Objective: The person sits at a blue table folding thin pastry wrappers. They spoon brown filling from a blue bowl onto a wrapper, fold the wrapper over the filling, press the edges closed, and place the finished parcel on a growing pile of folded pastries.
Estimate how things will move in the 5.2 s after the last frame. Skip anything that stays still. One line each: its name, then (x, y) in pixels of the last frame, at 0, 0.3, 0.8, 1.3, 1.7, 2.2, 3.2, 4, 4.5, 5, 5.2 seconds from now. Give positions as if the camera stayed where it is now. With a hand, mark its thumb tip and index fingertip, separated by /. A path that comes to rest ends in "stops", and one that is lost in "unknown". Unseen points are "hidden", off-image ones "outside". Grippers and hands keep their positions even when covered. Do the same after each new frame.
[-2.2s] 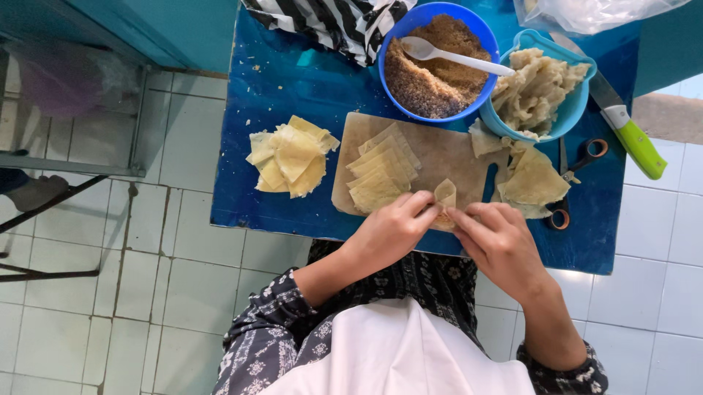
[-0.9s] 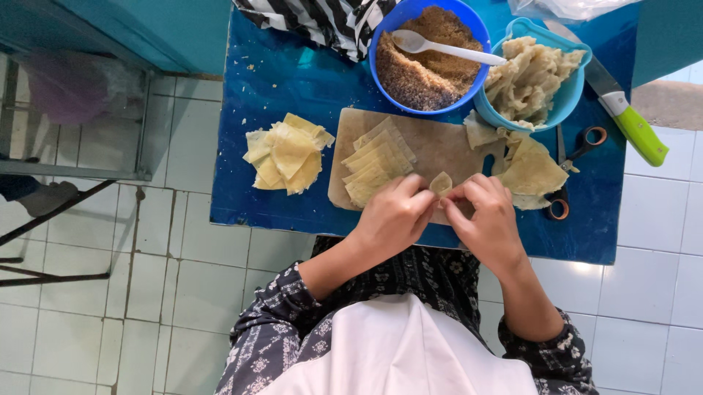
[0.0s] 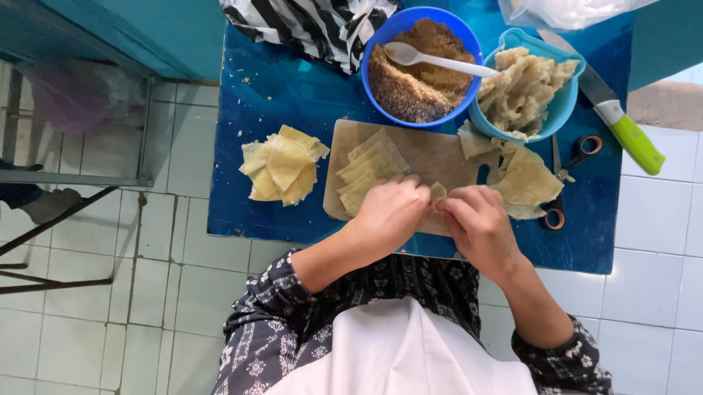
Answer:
white plastic spoon: (437, 61) (437, 61) (437, 61) (437, 61) (437, 61) (437, 61) (437, 61) (437, 61) (452, 51) (453, 46) (456, 45)
thin pastry wrapper: (437, 196) (436, 197) (439, 201) (440, 190) (443, 190) (436, 177) hidden hidden hidden hidden hidden
thin pastry wrapper: hidden hidden hidden hidden hidden (375, 197) (367, 198) (430, 207) (428, 219) stops
left hand: (430, 209)/(419, 204) (429, 218)/(432, 199) (432, 203)/(437, 198) (434, 201)/(441, 175) (420, 207)/(432, 179) (345, 177)/(337, 144) (356, 177)/(350, 176) (378, 192)/(380, 190) (419, 200)/(417, 196) (425, 201)/(427, 196) (426, 203)/(428, 196)
right hand: (442, 213)/(441, 205) (442, 213)/(442, 203) (442, 214)/(439, 204) (445, 204)/(448, 192) (449, 201)/(449, 183) (440, 183)/(439, 171) (411, 226)/(394, 210) (469, 235)/(462, 225) (491, 45)/(506, 36) (477, 23)/(468, 30) (488, 23)/(472, 36)

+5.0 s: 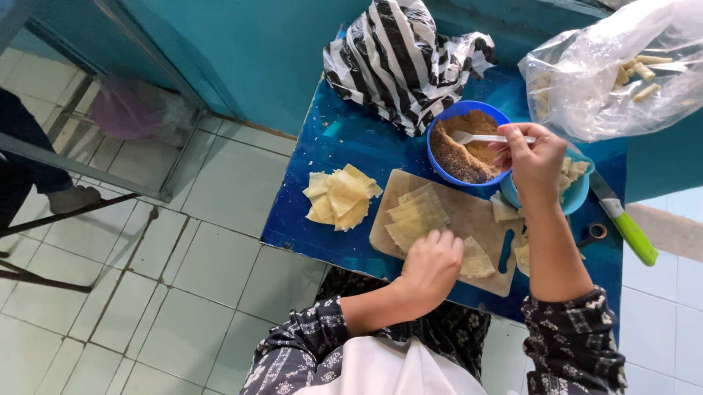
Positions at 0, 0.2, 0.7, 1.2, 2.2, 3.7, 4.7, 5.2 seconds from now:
white plastic spoon: (492, 138) (495, 138) (516, 154) (533, 180) (473, 283) (482, 144) stops
thin pastry wrapper: (475, 259) (475, 259) (475, 259) (475, 259) (466, 261) (462, 256) (460, 252) (463, 250)
left hand: (449, 257)/(452, 253) (450, 259)/(453, 253) (439, 258)/(444, 258) (445, 260)/(447, 245) (440, 259)/(441, 234) (448, 266)/(445, 261) (432, 280)/(447, 263) (449, 267)/(445, 262)
right hand: (511, 126)/(503, 130) (520, 128)/(506, 134) (545, 147)/(532, 152) (570, 181)/(555, 182) (482, 325)/(485, 308) (474, 274)/(481, 270) (472, 290)/(463, 271) (460, 270)/(464, 266)

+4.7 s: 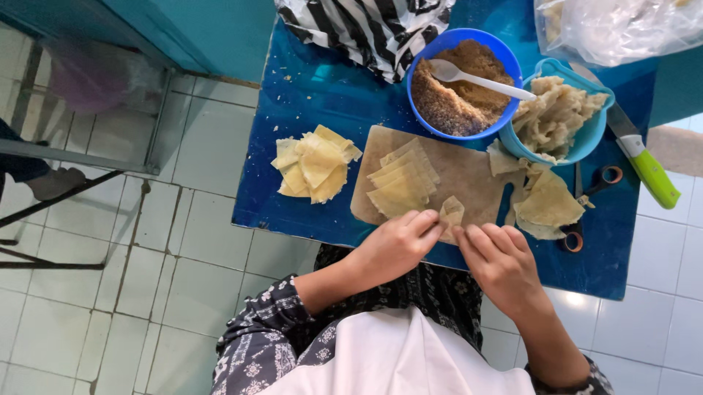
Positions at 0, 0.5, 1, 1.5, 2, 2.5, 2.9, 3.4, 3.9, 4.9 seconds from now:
thin pastry wrapper: (450, 217) (452, 212) (452, 209) (451, 205) (458, 210) (453, 203) (453, 201) (452, 193) (635, 84) hidden
thin pastry wrapper: hidden hidden hidden hidden hidden hidden hidden hidden (401, 199) (419, 207)
left hand: (426, 242)/(441, 223) (444, 226)/(439, 222) (437, 225)/(435, 220) (441, 212)/(436, 206) (443, 219)/(461, 200) (445, 209)/(452, 189) (438, 218)/(450, 200) (419, 199)/(436, 163) (370, 174)/(369, 153) (385, 170)/(379, 166)
right hand: (470, 249)/(460, 230) (456, 228)/(460, 224) (458, 232)/(458, 223) (459, 219)/(459, 213) (458, 221)/(459, 210) (455, 218)/(456, 207) (459, 215)/(460, 204) (457, 205)/(457, 192) (630, 107)/(635, 108) (465, 234)/(452, 220)

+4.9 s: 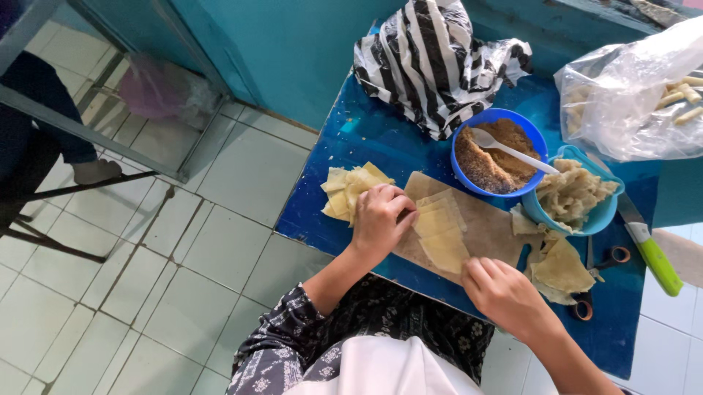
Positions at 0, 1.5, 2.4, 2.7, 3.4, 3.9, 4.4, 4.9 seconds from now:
white plastic spoon: (512, 153) (514, 152) (518, 140) (525, 146) (550, 201) (499, 282) (484, 290) (524, 154)
thin pastry wrapper: (446, 251) (491, 273) (491, 273) (491, 273) (491, 273) (484, 271) (490, 271) (492, 271)
left hand: (416, 215)/(412, 211) (460, 270)/(466, 266) (458, 265)/(468, 255) (453, 262)/(462, 247) (443, 259)/(452, 240) (442, 264)/(446, 227) (445, 264)/(448, 227) (450, 266)/(458, 237)
right hand: (479, 287)/(470, 272) (533, 166)/(542, 159) (545, 133)/(536, 134) (561, 143)/(549, 145) (593, 208)/(584, 205) (533, 300)/(529, 290) (500, 326)/(504, 316) (552, 165)/(551, 161)

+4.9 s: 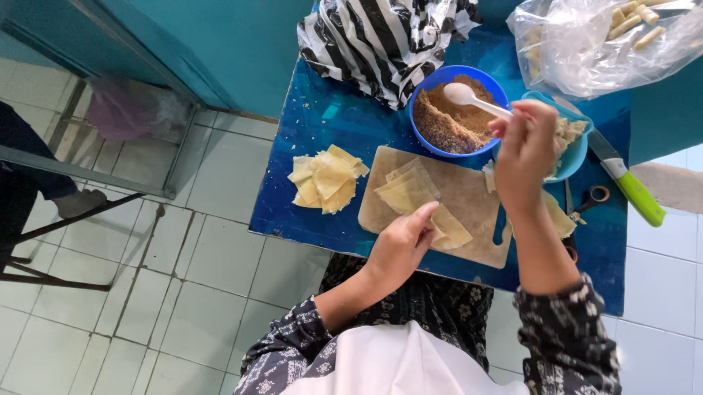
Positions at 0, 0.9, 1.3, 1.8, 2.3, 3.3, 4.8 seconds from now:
white plastic spoon: (484, 105) (472, 117) stops
thin pastry wrapper: (448, 228) (436, 218) (431, 221) (433, 212) (439, 212) (442, 223) (442, 221)
left hand: (432, 234)/(434, 203) (432, 235)/(437, 209) (432, 237)/(438, 218) (425, 249)/(435, 234) (435, 236)/(432, 231) (437, 240)/(427, 232) (426, 254)/(439, 236)
right hand: (515, 112)/(514, 108) (471, 236)/(471, 228) (449, 237)/(456, 229) (467, 261)/(456, 241) (454, 238)/(455, 233) (453, 247)/(450, 238) (443, 249)/(445, 239)

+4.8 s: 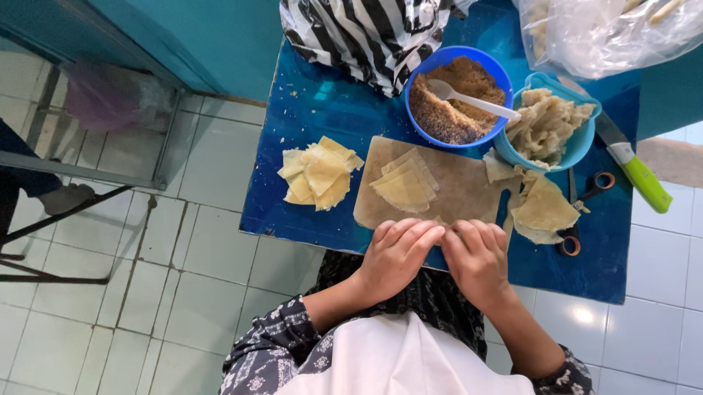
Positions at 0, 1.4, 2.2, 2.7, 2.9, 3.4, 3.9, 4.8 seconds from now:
white plastic spoon: (472, 101) (472, 101) (472, 101) (472, 101) (473, 99) (480, 85) (490, 81) (472, 237)
thin pastry wrapper: (404, 191) (404, 191) (447, 217) (452, 219) (452, 219) (452, 219) (452, 219) (438, 220)
left hand: (425, 247)/(438, 228) (390, 175)/(385, 172) (391, 168)/(387, 167) (425, 215)/(420, 216) (423, 214)/(426, 211) (427, 221)/(428, 211) (427, 220)/(429, 210) (418, 223)/(421, 204)
right hand: (443, 241)/(444, 230) (482, 207)/(469, 196) (482, 250)/(466, 228) (511, 189)/(505, 177) (507, 106)/(523, 96) (504, 84)/(505, 79) (536, 79)/(519, 78) (503, 256)/(500, 242)

